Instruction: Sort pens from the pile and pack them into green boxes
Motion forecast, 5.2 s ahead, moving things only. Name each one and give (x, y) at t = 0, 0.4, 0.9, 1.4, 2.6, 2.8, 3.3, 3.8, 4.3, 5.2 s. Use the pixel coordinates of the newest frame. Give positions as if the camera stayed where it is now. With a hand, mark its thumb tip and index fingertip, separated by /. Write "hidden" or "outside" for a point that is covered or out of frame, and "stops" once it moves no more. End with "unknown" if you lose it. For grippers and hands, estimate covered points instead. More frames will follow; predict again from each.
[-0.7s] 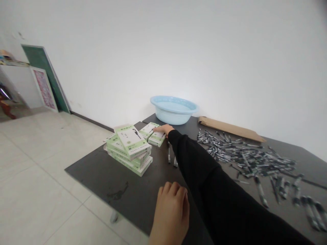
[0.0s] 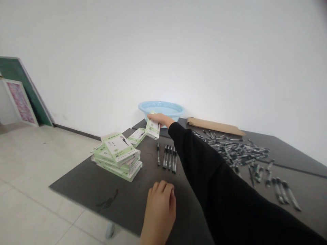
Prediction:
green and white pen box: (153, 127) (202, 151) (272, 212) (261, 224) outside outside outside outside outside (192, 191)
black gel pen: hidden hidden hidden hidden hidden hidden hidden hidden outside (316, 228)
left hand: (169, 191)/(175, 195) (172, 189)/(176, 191) (260, 216)/(244, 188) (294, 240)/(253, 196) outside/(308, 238) outside/(306, 239) outside/(302, 235) outside/(305, 232) outside/(292, 222) (212, 195)/(199, 171)
right hand: (148, 117)/(154, 120) (199, 146)/(201, 126) (261, 221)/(284, 185) outside/(269, 241) outside outside outside outside outside (320, 198)/(301, 188)

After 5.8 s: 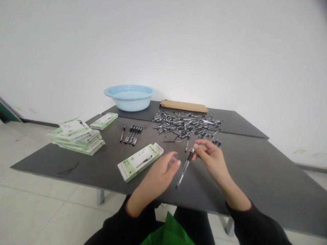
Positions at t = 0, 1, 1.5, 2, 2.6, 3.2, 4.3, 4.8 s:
black gel pen: (186, 166) (175, 165) (171, 164) (170, 159) stops
small black pen clip: hidden (176, 139) (181, 133) (183, 150) (179, 149) (178, 149) (175, 150) (175, 150)
right hand: (193, 146)/(193, 144) (174, 133)/(173, 134) (183, 135)/(183, 134) (184, 146)/(180, 143) (179, 148)/(177, 147) (179, 149)/(178, 147) (178, 153)/(175, 151) (177, 153)/(174, 150)

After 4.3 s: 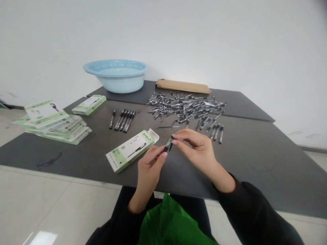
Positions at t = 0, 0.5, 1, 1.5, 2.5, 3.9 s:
green and white pen box: (132, 150) (132, 150) (132, 150) (132, 150) (132, 150) (142, 152)
black gel pen: (167, 148) (167, 148) (166, 149) (172, 143) (181, 134) (151, 147)
left hand: (166, 154)/(168, 147) (166, 154)/(169, 147) (165, 155)/(171, 152) (171, 146)/(176, 150) (175, 135)/(173, 126) (148, 164)/(136, 141)
right hand: (174, 142)/(171, 140) (174, 142)/(170, 139) (171, 142)/(168, 141) (179, 138)/(180, 134) (192, 127)/(190, 123) (170, 138)/(164, 126)

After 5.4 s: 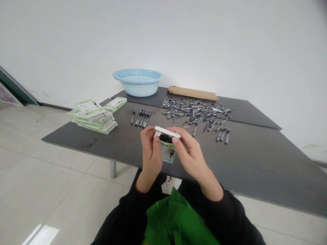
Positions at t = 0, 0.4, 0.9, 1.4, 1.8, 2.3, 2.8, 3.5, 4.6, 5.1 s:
green and white pen box: (167, 144) (168, 146) (168, 148) (167, 149) (168, 149) (167, 150) (169, 149) (170, 149) (173, 147) (172, 147)
left hand: (156, 137)/(156, 130) (158, 141)/(163, 132) (160, 135)/(166, 138) (160, 137)/(166, 140) (160, 136)/(165, 142) (164, 133)/(164, 140) (166, 135)/(167, 140) (162, 137)/(168, 137) (169, 139)/(171, 137) (163, 132)/(170, 137)
right hand: (173, 139)/(167, 131) (174, 142)/(166, 138) (174, 149)/(164, 142) (175, 152)/(170, 144) (178, 149)/(173, 148) (173, 153)/(171, 153) (173, 154)/(170, 143) (177, 149)/(173, 139) (176, 143)/(174, 135) (176, 144)/(176, 139)

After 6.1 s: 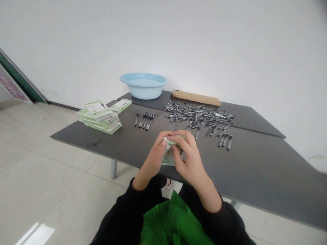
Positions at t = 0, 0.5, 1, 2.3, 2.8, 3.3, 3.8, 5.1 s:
green and white pen box: (170, 151) (172, 149) (174, 150) (163, 134) (170, 143) (178, 148) (210, 154) hidden
left hand: (165, 141)/(173, 136) (167, 140)/(172, 134) (170, 144)/(175, 141) (149, 124)/(146, 126) (152, 138)/(147, 142) (167, 145)/(162, 144) (167, 146)/(173, 144) (142, 147)/(147, 149)
right hand: (176, 148)/(166, 140) (176, 148)/(168, 140) (181, 150)/(178, 146) (182, 157)/(189, 138) (189, 157)/(194, 139) (185, 160)/(196, 135) (187, 155)/(204, 142) unknown

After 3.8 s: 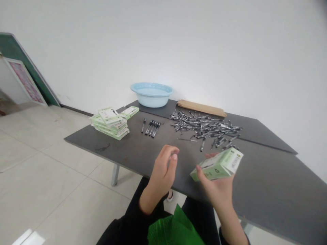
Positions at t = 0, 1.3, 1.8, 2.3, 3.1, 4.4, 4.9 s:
green and white pen box: (218, 166) hidden (134, 119) (137, 115) stops
left hand: (176, 156)/(181, 154) (149, 154)/(153, 157) (149, 153)/(156, 151) (149, 154)/(152, 158) (175, 154)/(177, 158) (156, 122)/(149, 120) (160, 121)/(152, 117)

